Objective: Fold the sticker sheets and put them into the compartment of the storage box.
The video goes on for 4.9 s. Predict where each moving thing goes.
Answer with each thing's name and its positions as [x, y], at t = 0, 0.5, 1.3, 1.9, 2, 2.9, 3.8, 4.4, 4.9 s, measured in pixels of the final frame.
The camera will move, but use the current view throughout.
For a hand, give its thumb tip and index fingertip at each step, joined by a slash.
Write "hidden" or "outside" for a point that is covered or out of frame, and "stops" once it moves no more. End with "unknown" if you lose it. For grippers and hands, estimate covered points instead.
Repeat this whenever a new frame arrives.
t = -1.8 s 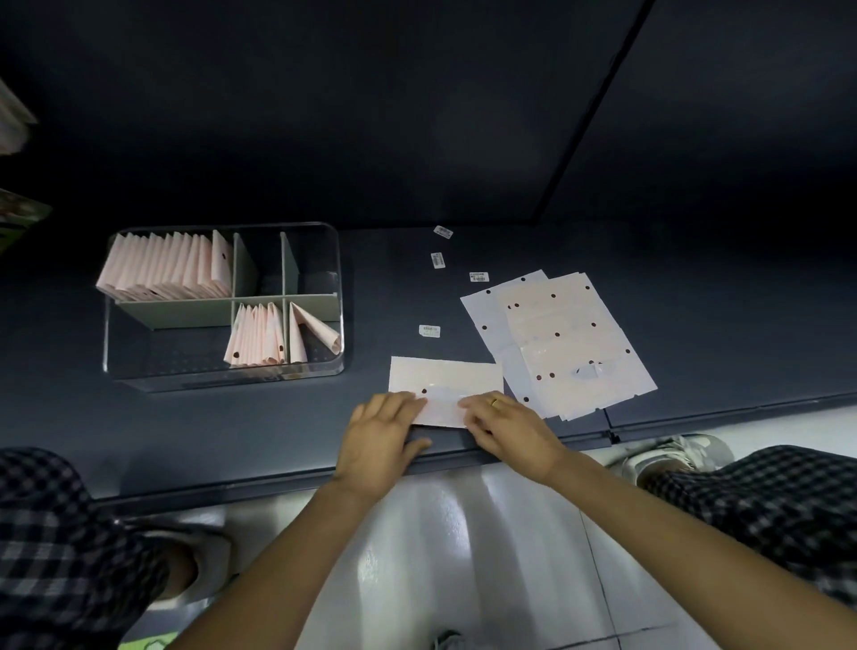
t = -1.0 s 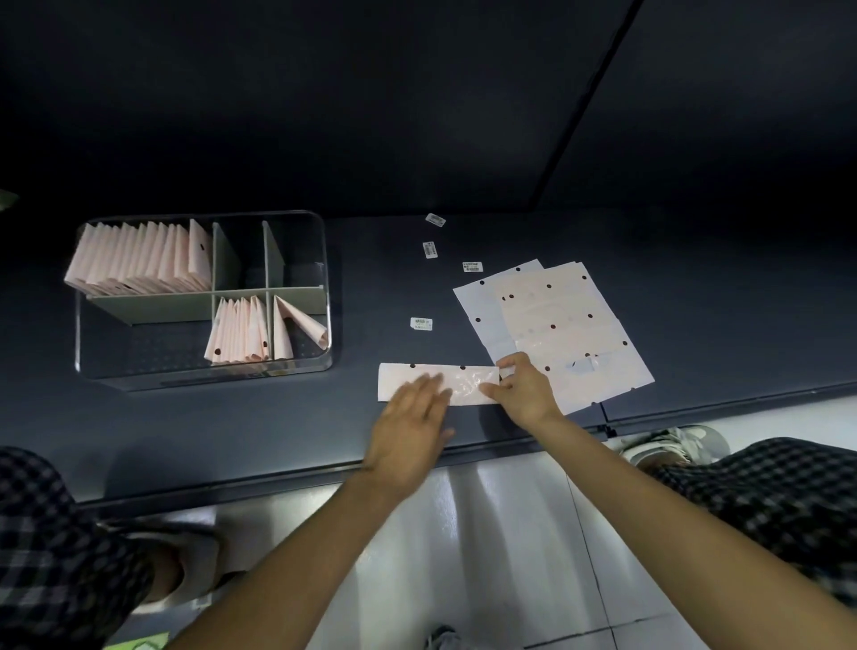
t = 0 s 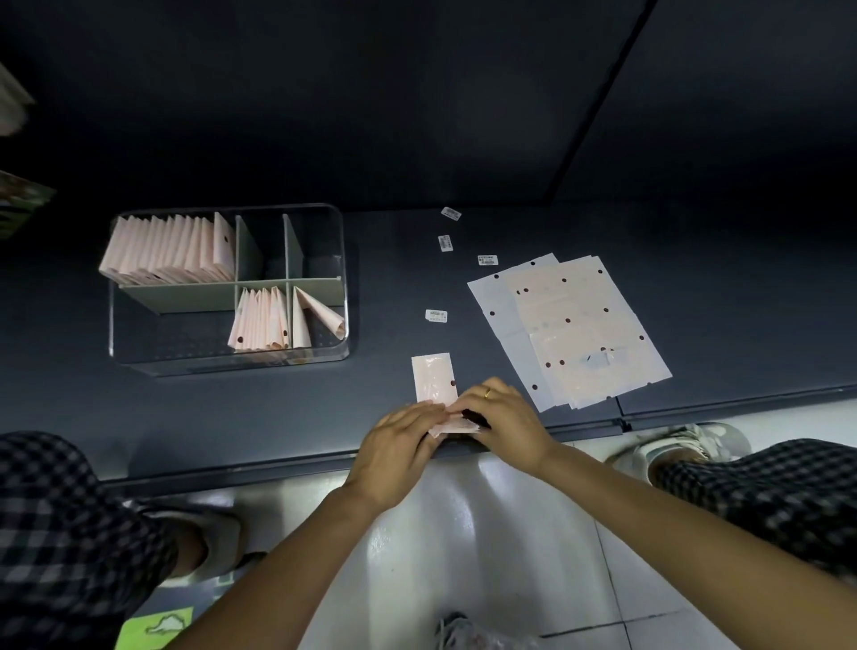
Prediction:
pink polka-dot plastic sheet: [438, 393] [437, 383] [437, 380] [397, 318] [387, 310] [328, 298] [318, 317] stops
pink polka-dot plastic sheet: [588, 331] [588, 331] [588, 331] [588, 331] [588, 331] [588, 331] [588, 331] [586, 334] [480, 381]
left hand: [439, 430]/[447, 410] [417, 398]/[405, 395] [444, 427]/[429, 370] [380, 331]/[372, 338] [381, 332]/[367, 336] [321, 335]/[308, 334] [301, 336]/[306, 308] [349, 360]/[352, 341] [451, 437]/[457, 416]
right hand: [460, 420]/[446, 402] [445, 383]/[457, 394] [468, 414]/[461, 415] [430, 306]/[430, 308] [373, 320]/[373, 336] [331, 289]/[334, 292] [446, 345]/[444, 326] [567, 381]/[562, 382] [450, 421]/[446, 423]

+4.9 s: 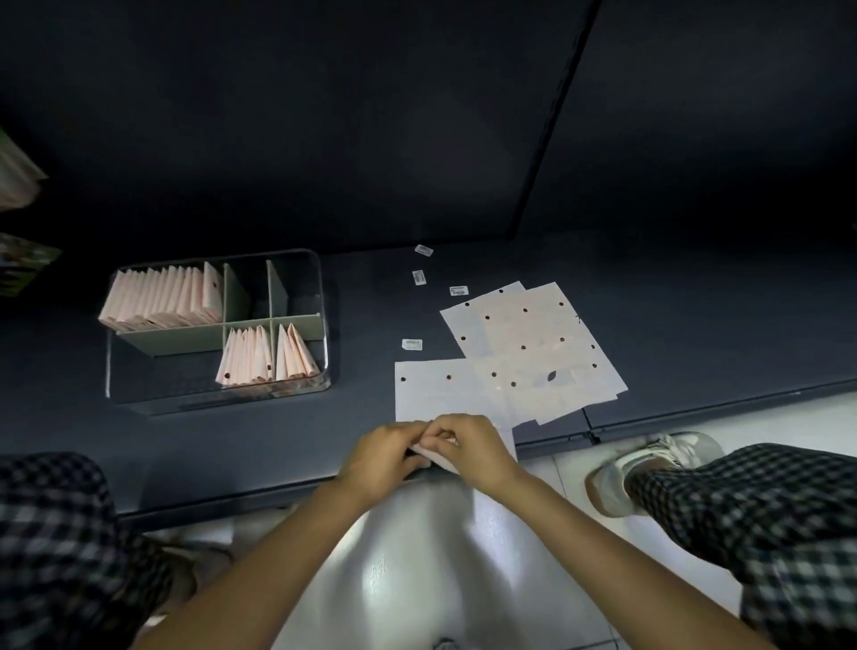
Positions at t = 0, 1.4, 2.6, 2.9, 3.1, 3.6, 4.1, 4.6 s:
pink polka-dot plastic sheet: [451, 402] [435, 400] [429, 408] [439, 404] [437, 402] [440, 401] [436, 403] [428, 432]
left hand: [427, 457]/[433, 437] [431, 478]/[423, 415] [388, 423]/[396, 415] [385, 405]/[383, 403] [384, 399]/[373, 378] [442, 451]/[421, 392] [431, 457]/[423, 397] [425, 493]/[422, 441]
right hand: [424, 441]/[420, 443] [456, 435]/[457, 407] [468, 435]/[468, 433] [481, 408]/[492, 415] [482, 397]/[489, 408] [483, 385]/[494, 374] [461, 421]/[474, 386] [461, 450]/[479, 462]

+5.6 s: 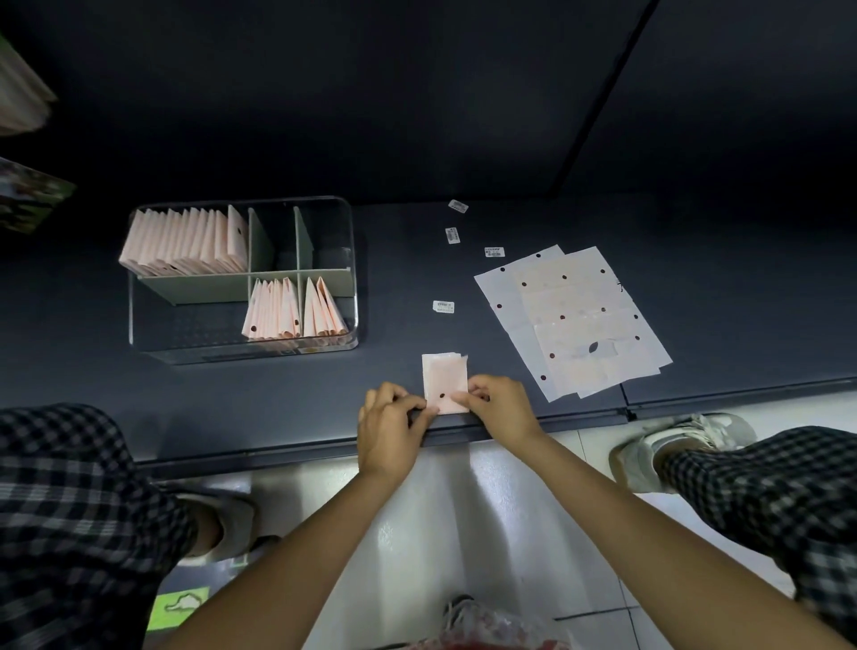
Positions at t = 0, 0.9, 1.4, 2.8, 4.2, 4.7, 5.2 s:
pink polka-dot plastic sheet: [445, 383] [444, 382] [453, 381] [346, 289] [334, 307] stops
pink polka-dot plastic sheet: [592, 319] [592, 319] [592, 319] [592, 319] [583, 320] [496, 342] [474, 357]
left hand: [433, 404]/[424, 408] [458, 437]/[437, 374] [434, 390]/[454, 376] [347, 326]/[339, 316] [428, 391]/[437, 366] [480, 399]/[488, 352] [430, 356]/[431, 382]
right hand: [451, 395]/[466, 404] [449, 391]/[467, 387] [459, 390]/[464, 374] [357, 274]/[365, 280] [566, 371]/[567, 369] [480, 373]/[479, 373] [515, 367]/[523, 363]

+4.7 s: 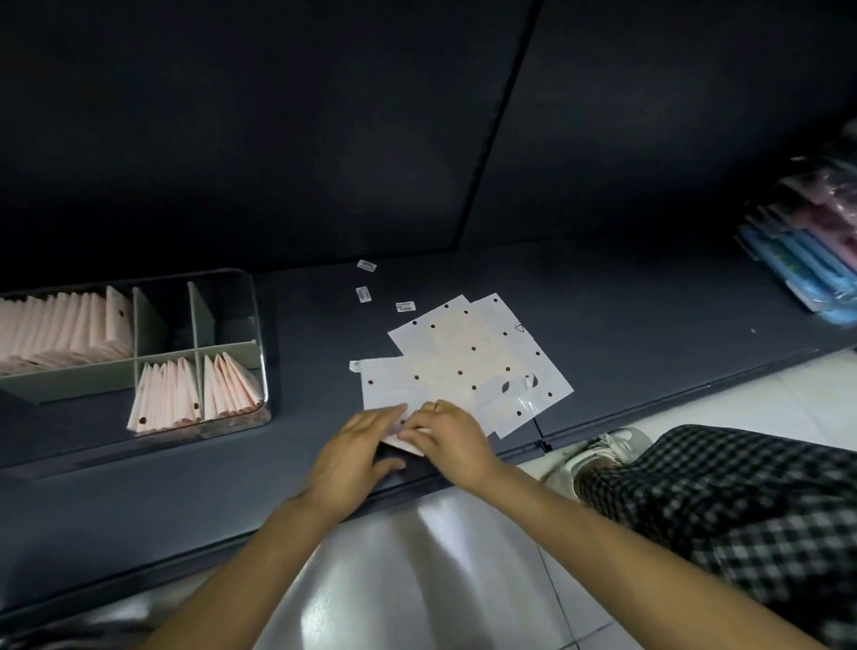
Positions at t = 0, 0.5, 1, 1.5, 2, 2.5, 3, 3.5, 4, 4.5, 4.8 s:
pink polka-dot plastic sheet: [415, 395] [394, 413] [392, 410] [390, 411] [388, 414] [386, 415] [389, 411] [383, 440] [375, 438] [372, 427] [375, 427]
left hand: [404, 457]/[406, 408] [349, 420]/[353, 447] [397, 494]/[385, 441] [399, 507]/[384, 442] [390, 482]/[386, 440] [346, 432]/[343, 432] [389, 442]/[382, 400] [386, 498]/[387, 454] [357, 482]/[385, 451] [359, 450]/[346, 425] [381, 486]/[369, 437]
right hand: [400, 431]/[400, 430] [433, 419]/[441, 414] [433, 388]/[451, 398] [396, 483]/[394, 436] [446, 456]/[440, 447] [426, 435]/[431, 423] [425, 402]/[439, 400] [407, 475]/[415, 465] [406, 469]/[384, 448] [384, 427]/[393, 439] [385, 431]/[392, 435]

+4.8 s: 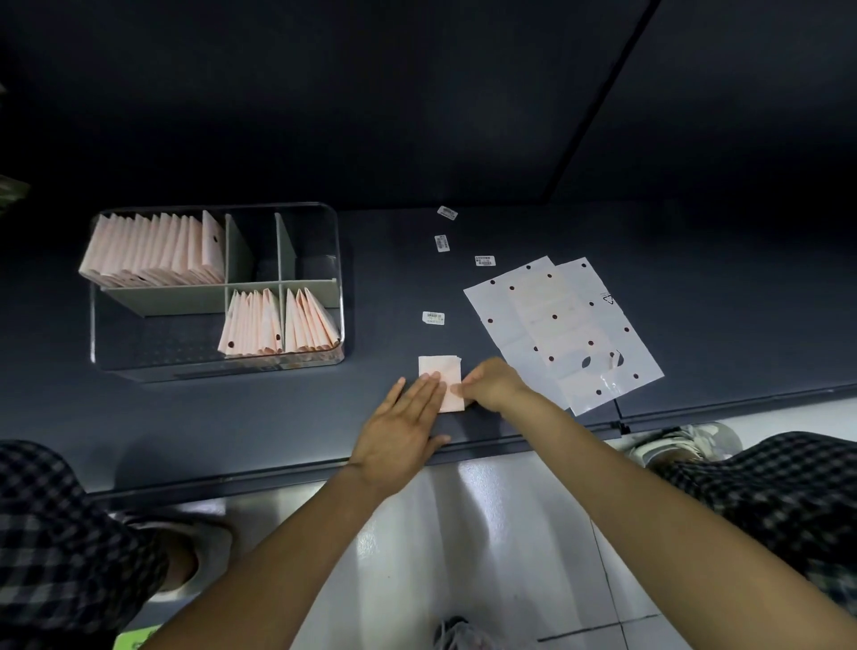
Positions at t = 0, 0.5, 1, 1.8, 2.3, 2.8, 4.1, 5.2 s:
pink polka-dot plastic sheet: [443, 382] [453, 378] [415, 328] [359, 301] [315, 296] [322, 318] stops
pink polka-dot plastic sheet: [588, 334] [588, 334] [588, 334] [588, 334] [588, 334] [588, 334] [481, 377] [453, 372]
left hand: [445, 441]/[437, 391] [435, 375]/[447, 366] [401, 355]/[393, 350] [348, 350]/[326, 336] [303, 340]/[296, 339] [314, 356]/[309, 344] [436, 390]/[425, 410] [465, 451]/[447, 395]
right hand: [453, 387]/[458, 391] [457, 386]/[453, 372] [448, 309]/[438, 309] [361, 287]/[371, 302] [318, 300]/[324, 306] [422, 330]/[419, 318] [511, 359]/[492, 363] [490, 412]/[497, 391]

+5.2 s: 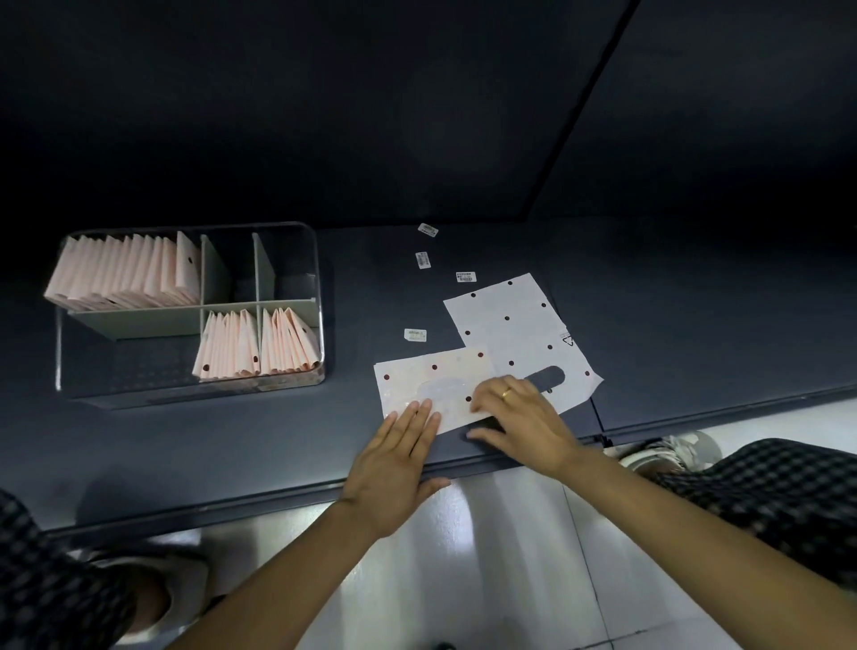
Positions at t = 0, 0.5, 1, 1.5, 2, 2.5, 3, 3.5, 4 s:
pink polka-dot plastic sheet: [437, 389] [437, 381] [443, 371] [432, 401] [422, 407] [418, 401] stops
left hand: [449, 470]/[430, 414] [398, 407]/[400, 403] [404, 388]/[398, 349] [424, 446]/[426, 417] [397, 454]/[413, 436] [408, 431]/[409, 424] [395, 409]/[385, 399] [425, 438]/[420, 379] [425, 444]/[418, 378]
right hand: [473, 430]/[480, 408] [490, 393]/[489, 395] [487, 358]/[491, 370] [471, 432]/[465, 444] [446, 489]/[423, 419] [424, 448]/[418, 423] [430, 391]/[442, 413] [435, 394]/[441, 382] [418, 434]/[428, 382]

